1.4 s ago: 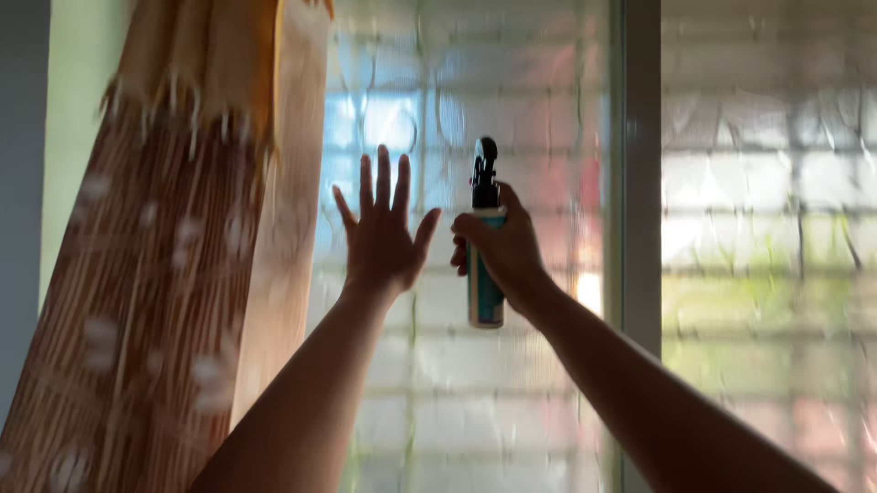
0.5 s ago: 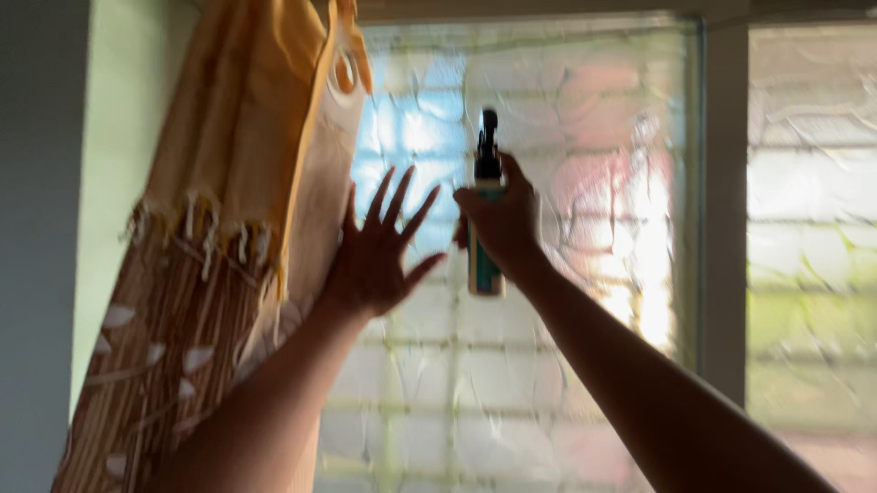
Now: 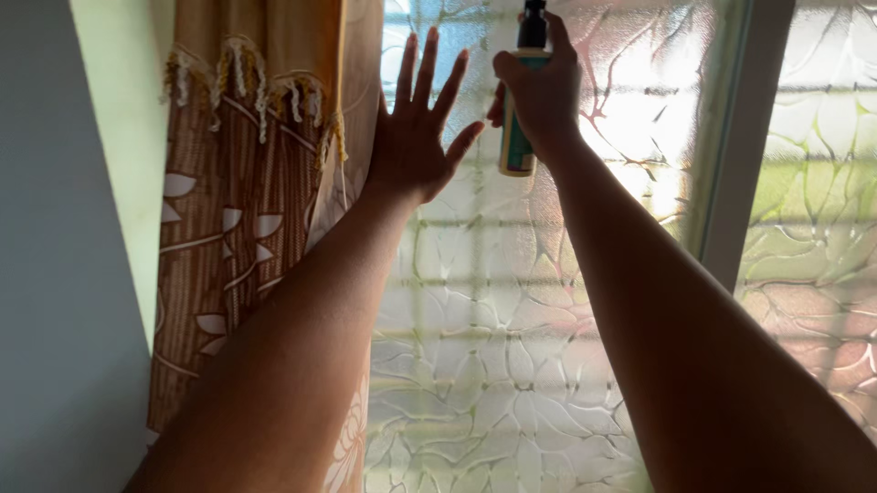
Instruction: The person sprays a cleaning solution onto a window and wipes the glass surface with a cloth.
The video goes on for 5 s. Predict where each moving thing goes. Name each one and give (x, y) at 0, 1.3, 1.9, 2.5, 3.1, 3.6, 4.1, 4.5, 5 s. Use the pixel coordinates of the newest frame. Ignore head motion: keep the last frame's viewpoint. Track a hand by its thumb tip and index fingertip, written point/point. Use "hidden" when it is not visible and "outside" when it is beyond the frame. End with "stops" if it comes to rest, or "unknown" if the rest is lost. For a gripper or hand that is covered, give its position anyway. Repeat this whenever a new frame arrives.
teal spray bottle with black nozzle: (522, 93) (523, 92) (522, 98) (463, 80) outside (405, 66) (463, 9) outside (593, 52)
brown floral curtain with gold top: (260, 205) (160, 158) (156, 145) (160, 108) (172, 92) (173, 95) (176, 98) (175, 89) (169, 98)
left hand: (482, 126)/(466, 52) (238, 69)/outside (194, 69)/(223, 21) (143, 60)/(201, 9) (139, 64)/(209, 14) (138, 71)/(211, 18) (137, 68)/(210, 19) (145, 64)/(213, 24) (138, 68)/(214, 21)
right hand: (501, 62)/(520, 13) (501, 68)/(509, 21) (500, 72)/(509, 24) (425, 61)/(427, 8) outside (356, 73)/(335, 36) outside outside (566, 20)/outside

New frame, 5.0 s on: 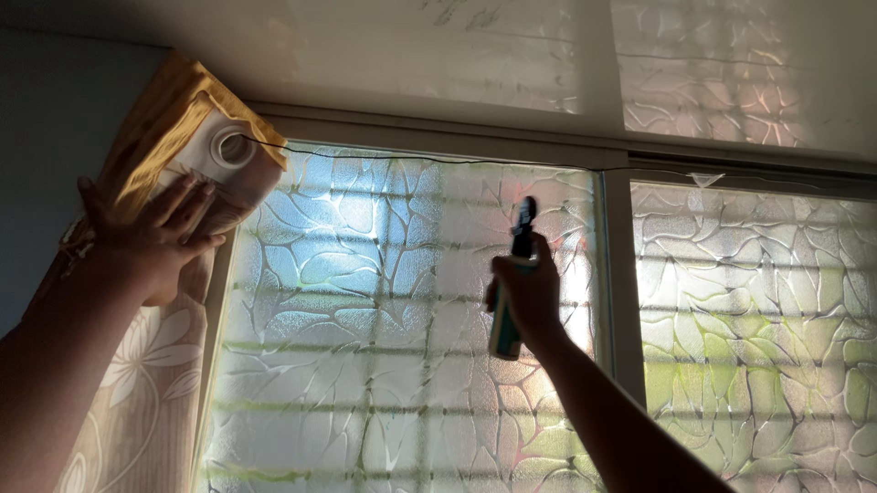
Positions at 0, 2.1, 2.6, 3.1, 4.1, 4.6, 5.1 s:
teal spray bottle with black nozzle: (513, 288) outside outside outside hidden hidden hidden
dark maroon cloth: hidden outside outside outside outside (407, 216) (422, 202)
brown floral curtain with gold top: (144, 274) hidden hidden outside (139, 379) (163, 273) (176, 228)
right hand: (493, 265)/(509, 238) outside outside outside (539, 472)/(543, 449) (368, 236)/(419, 175) (398, 209)/(408, 161)

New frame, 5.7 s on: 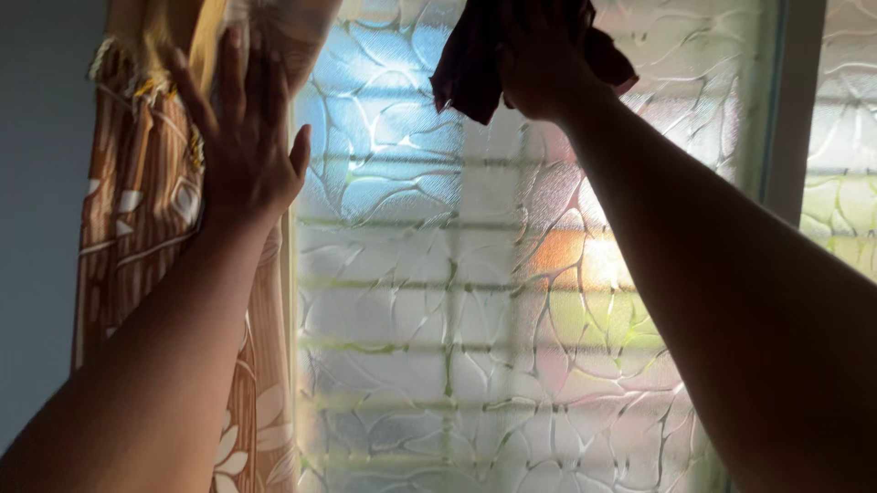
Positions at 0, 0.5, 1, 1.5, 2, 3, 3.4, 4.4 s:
dark maroon cloth: (528, 52) (591, 18) (386, 20) (642, 6) (488, 0) (381, 57) (390, 60) (643, 2)
brown floral curtain with gold top: (185, 226) (190, 178) (205, 165) (230, 135) (223, 128) (219, 133) (233, 164) (194, 161)
left hand: (305, 124)/(263, 61) (312, 134)/(285, 56) (319, 139)/(299, 62) (307, 139)/(292, 62) (314, 130)/(302, 59) (290, 129)/(292, 65) (297, 121)/(299, 66) (280, 132)/(287, 71)
right hand: (498, 53)/outside (573, 11)/outside outside outside outside (344, 71)/(319, 23) (338, 75)/(322, 54) outside

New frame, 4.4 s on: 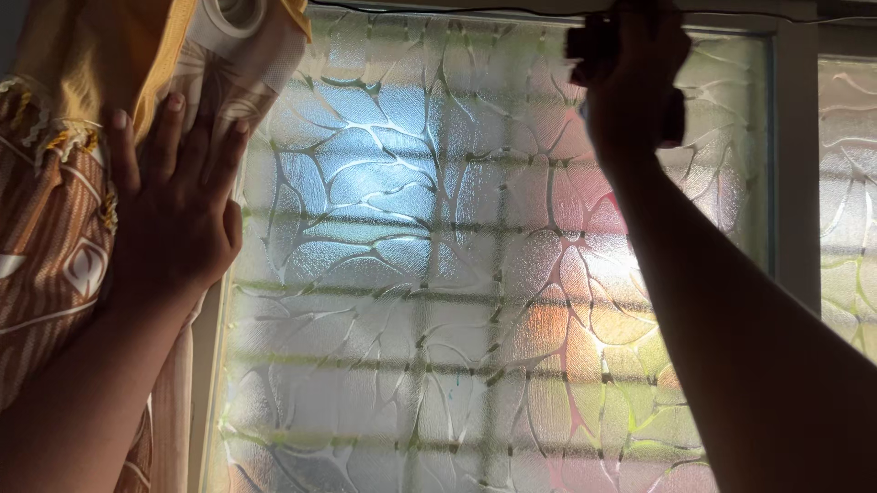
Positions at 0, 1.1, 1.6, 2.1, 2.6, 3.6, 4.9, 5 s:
dark maroon cloth: (623, 71) (405, 82) (674, 93) (736, 141) (732, 200) (488, 157) (301, 206) (297, 218)
brown floral curtain with gold top: (116, 219) (115, 234) (160, 219) (173, 225) (164, 220) (134, 217) (80, 261) (80, 258)
left hand: (229, 191)/(238, 128) (227, 195)/(231, 132) (228, 202)/(232, 145) (219, 199)/(226, 140) (219, 202)/(221, 146) (230, 192)/(226, 138) (222, 186)/(224, 128) (220, 183)/(223, 130)
right hand: (600, 45)/outside (377, 97)/(371, 45) (641, 97)/(659, 51) (721, 155)/(732, 121) (700, 208)/(728, 169) (455, 159)/(453, 123) (248, 223)/(234, 191) (244, 235)/(231, 206)

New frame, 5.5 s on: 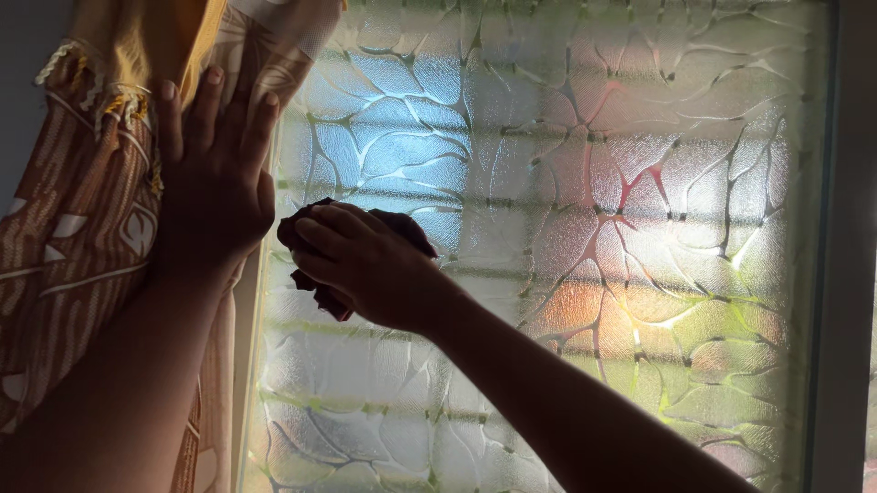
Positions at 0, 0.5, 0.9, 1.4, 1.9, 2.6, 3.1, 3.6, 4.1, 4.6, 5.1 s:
dark maroon cloth: (351, 256) (448, 106) (454, 72) (390, 110) (548, 72) (809, 99) (771, 63) (557, 61) (489, 72) (741, 56) (812, 110)
brown floral curtain with gold top: (144, 226) (135, 228) (132, 220) (135, 238) (142, 233) (169, 208) (159, 186) (174, 175) (183, 189) (190, 188) (191, 204)
left hand: (253, 157)/(267, 100) (258, 160)/(265, 102) (260, 164)/(267, 103) (264, 166)/(266, 106) (259, 164)/(268, 106) (258, 159)/(261, 119) (260, 161)/(267, 103) (260, 163)/(268, 104) (259, 165)/(262, 116) (250, 163)/(258, 117) (245, 171)/(255, 125)
right hand: (322, 290)/(287, 245) (401, 99)/(402, 80) (418, 70)/(412, 36) (349, 119)/(342, 86) (524, 56)/(504, 21) (780, 103)/(792, 74) (755, 58)/(767, 28) (519, 32)/outside (451, 67)/(444, 41) (709, 19)/(699, 9) (780, 111)/(787, 86)

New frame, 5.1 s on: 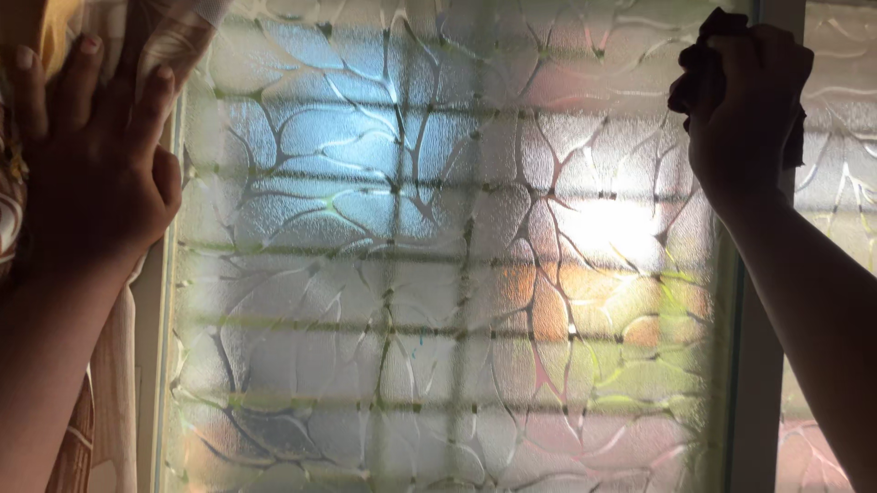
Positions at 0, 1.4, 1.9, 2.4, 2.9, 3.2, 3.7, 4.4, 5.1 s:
dark maroon cloth: (733, 85) (370, 98) (350, 78) (332, 59) (242, 183) (275, 200) (387, 120) (429, 100) (712, 70)
brown floral curtain with gold top: (75, 192) (9, 261) (9, 254) outside outside (9, 224) (25, 227) (32, 204) (73, 189)
left hand: (144, 154)/(149, 100) (168, 165)/(158, 89) (167, 166)/(153, 90) (159, 159)/(148, 88) (153, 152)/(144, 89) (147, 169)/(146, 91) (151, 169)/(148, 98) stops
right hand: (705, 87)/(710, 61) (319, 88)/(308, 65) unknown

